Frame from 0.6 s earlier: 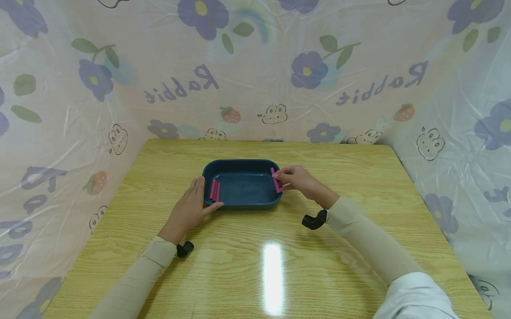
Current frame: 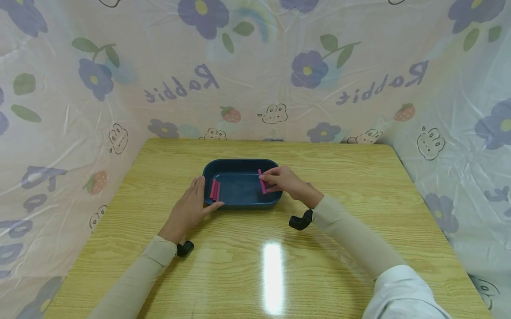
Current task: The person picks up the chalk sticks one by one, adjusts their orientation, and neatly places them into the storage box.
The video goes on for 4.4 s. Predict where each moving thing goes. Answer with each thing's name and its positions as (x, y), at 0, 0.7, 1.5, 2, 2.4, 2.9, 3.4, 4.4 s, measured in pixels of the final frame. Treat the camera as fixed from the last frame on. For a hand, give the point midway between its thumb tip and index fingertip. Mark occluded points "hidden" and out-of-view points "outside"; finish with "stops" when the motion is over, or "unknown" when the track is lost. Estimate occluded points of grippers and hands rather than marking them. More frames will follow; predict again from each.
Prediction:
magenta chalk stick: (262, 182) (251, 184) (236, 188) (228, 189) (226, 190) (223, 192) stops
right hand: (262, 178) (251, 180) (236, 185) (229, 187) (226, 188) stops

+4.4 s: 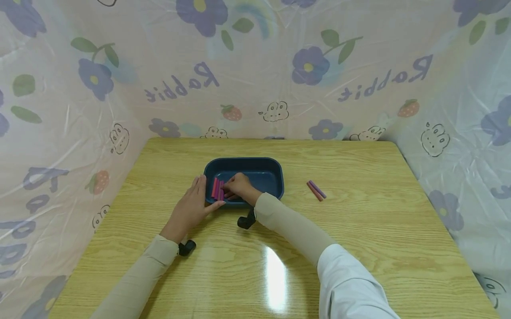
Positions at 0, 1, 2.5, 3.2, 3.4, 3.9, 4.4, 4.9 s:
right hand: (223, 188) (226, 184) (269, 172) (303, 169) (310, 167) (322, 174) (326, 184) (324, 193)

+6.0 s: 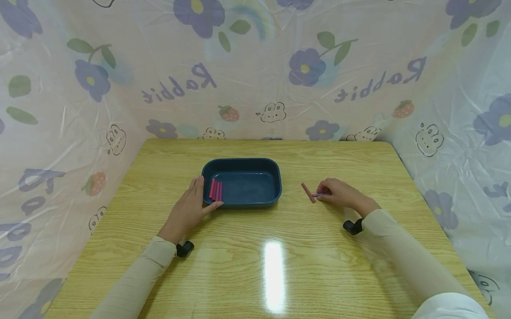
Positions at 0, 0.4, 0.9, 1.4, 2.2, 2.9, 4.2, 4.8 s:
light purple chalk stick: (321, 195) (321, 195) (322, 192) (321, 186) (309, 181) (288, 182) (246, 180) (233, 184)
right hand: (321, 197) (322, 197) (322, 193) (320, 183) (310, 175) (289, 177) (247, 175) (234, 180)

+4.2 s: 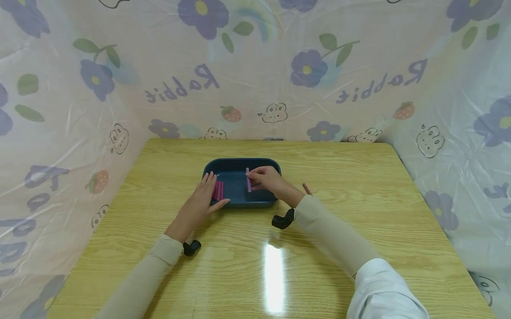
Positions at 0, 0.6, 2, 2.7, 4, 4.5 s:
light purple chalk stick: (248, 180) (235, 183) (225, 189) stops
right hand: (249, 175) (236, 180) (226, 186) (226, 186) (230, 184) (249, 174)

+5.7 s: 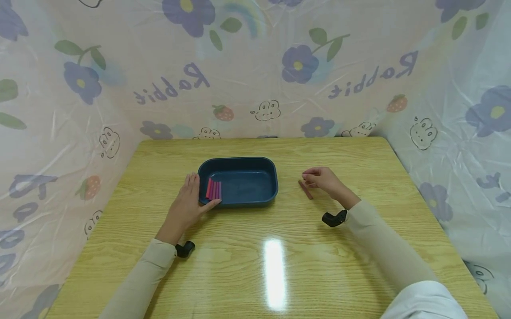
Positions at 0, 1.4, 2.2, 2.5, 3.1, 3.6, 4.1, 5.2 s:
dusty pink chalk stick: (306, 190) (305, 190) (305, 189) (306, 189) (306, 189) (306, 187) (305, 177) (282, 175)
right hand: (306, 176) (307, 188) (307, 191) (307, 190) (308, 190) (308, 185) (306, 175) (284, 171)

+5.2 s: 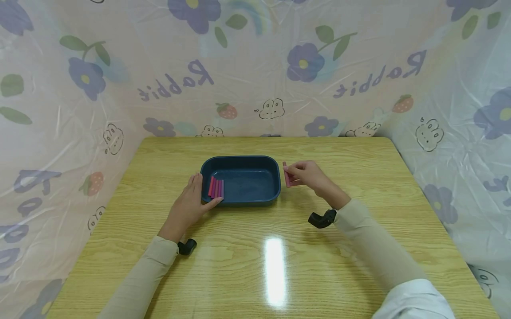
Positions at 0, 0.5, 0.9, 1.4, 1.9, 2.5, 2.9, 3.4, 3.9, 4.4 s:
dusty pink chalk stick: (286, 175) (268, 178) (255, 181) (245, 184) (237, 185) (231, 186) (229, 187) stops
right hand: (287, 170) (268, 174) (255, 178) (245, 181) (237, 183) (231, 184) stops

